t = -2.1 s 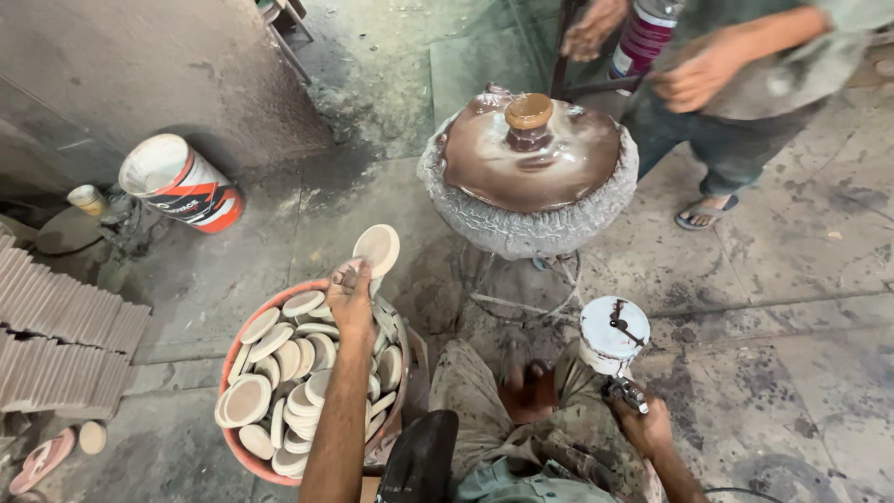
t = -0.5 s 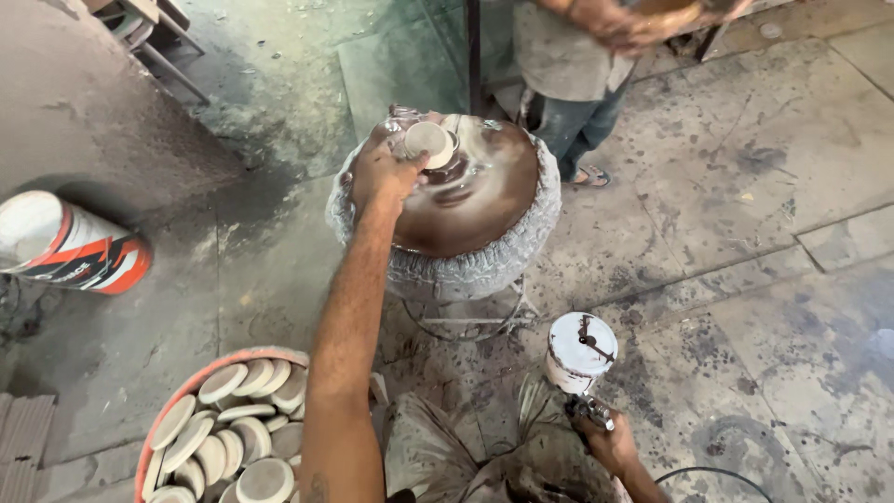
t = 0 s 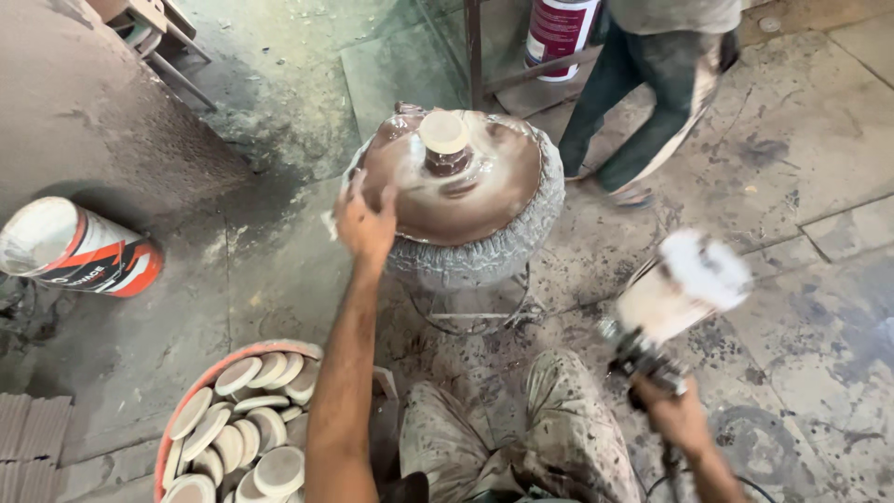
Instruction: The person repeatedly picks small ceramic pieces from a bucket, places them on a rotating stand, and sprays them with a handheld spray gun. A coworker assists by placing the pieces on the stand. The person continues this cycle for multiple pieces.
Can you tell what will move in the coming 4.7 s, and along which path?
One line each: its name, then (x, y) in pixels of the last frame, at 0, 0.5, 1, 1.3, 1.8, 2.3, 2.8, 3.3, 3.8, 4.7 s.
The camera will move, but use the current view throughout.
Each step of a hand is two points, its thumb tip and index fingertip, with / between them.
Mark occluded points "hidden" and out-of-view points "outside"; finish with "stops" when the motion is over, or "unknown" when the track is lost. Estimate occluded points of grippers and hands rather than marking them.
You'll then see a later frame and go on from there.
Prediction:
spray gun with white cup: (662, 319) (766, 189) (736, 201) (718, 219) (734, 283) (761, 308) (750, 267) (739, 202) (687, 238) (612, 374)
round plastic-wrapped turntable: (453, 190) (449, 194) (442, 201) (442, 204) (446, 216) (457, 205) (458, 198) (455, 197) (463, 200) (463, 200)
left hand: (394, 191)/(363, 174) (389, 248)/(370, 233) (479, 314)/(447, 276) (492, 322)/(478, 282) (373, 276)/(365, 250) (387, 286)/(381, 245) (440, 310)/(458, 279) (469, 316)/(482, 278) (464, 351)/(466, 310) (333, 469)/(289, 443)
right hand: (636, 378)/(632, 378) (785, 234)/(746, 265) (748, 250)/(710, 266) (730, 273)/(691, 282) (744, 325)/(711, 336) (769, 355)/(721, 355) (753, 308)/(714, 323) (747, 243)/(710, 265) (653, 297)/(656, 294) (594, 413)/(602, 413)

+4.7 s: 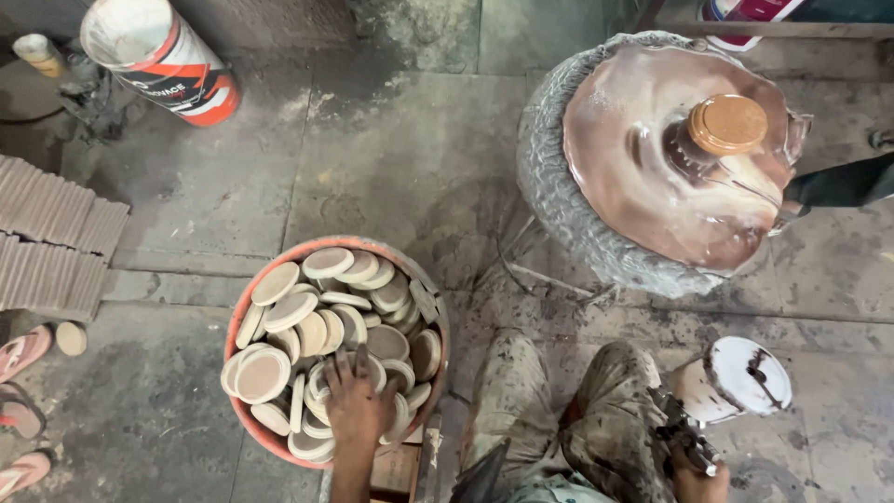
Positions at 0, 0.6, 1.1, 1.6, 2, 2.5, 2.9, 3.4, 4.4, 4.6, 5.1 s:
spray gun with white cup: (705, 401) (729, 410) (723, 416) (717, 419) (719, 419) (880, 437) outside outside outside outside outside
round plastic-wrapped turntable: (662, 161) (662, 161) (662, 161) (662, 161) (662, 161) (639, 160) (648, 167) (675, 168) (652, 151) (650, 153) (632, 149)
small round ceramic disc: (330, 380) (384, 321) (523, 174) (639, 181) (713, 159) (685, 126) stops
left hand: (397, 383)/(362, 343) (335, 300)/(369, 284) (491, 180)/(482, 163) (590, 179)/(566, 138) (636, 156)/(622, 125) (532, 142)/(508, 138) (541, 194)/(517, 179) (640, 315)/(628, 267) (629, 320)/(641, 259) (585, 291)/(594, 237) (629, 316)/(653, 271)
right hand: (669, 429)/(675, 432) (690, 441)/(687, 447) (690, 451)/(685, 459) (687, 454)/(685, 451) (686, 452)/(682, 461) (830, 483)/(817, 468) outside outside outside outside outside

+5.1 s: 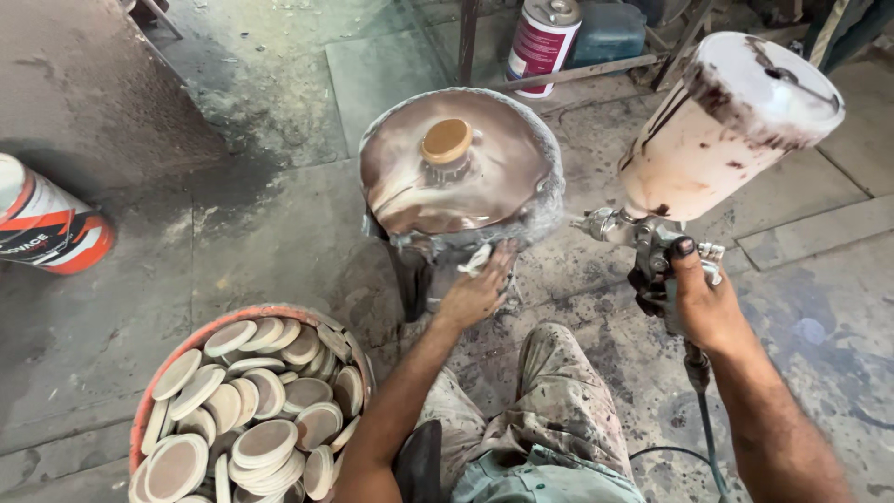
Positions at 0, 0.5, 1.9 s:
spray gun with white cup: (668, 212) (680, 175) (595, 331)
small round ceramic disc: (176, 467) (176, 467) (189, 418)
left hand: (508, 297)/(510, 255) (528, 296)/(533, 243) (224, 409)/(156, 419)
right hand: (686, 245)/(660, 262) (693, 213)/(672, 238) (572, 364)/(585, 363)

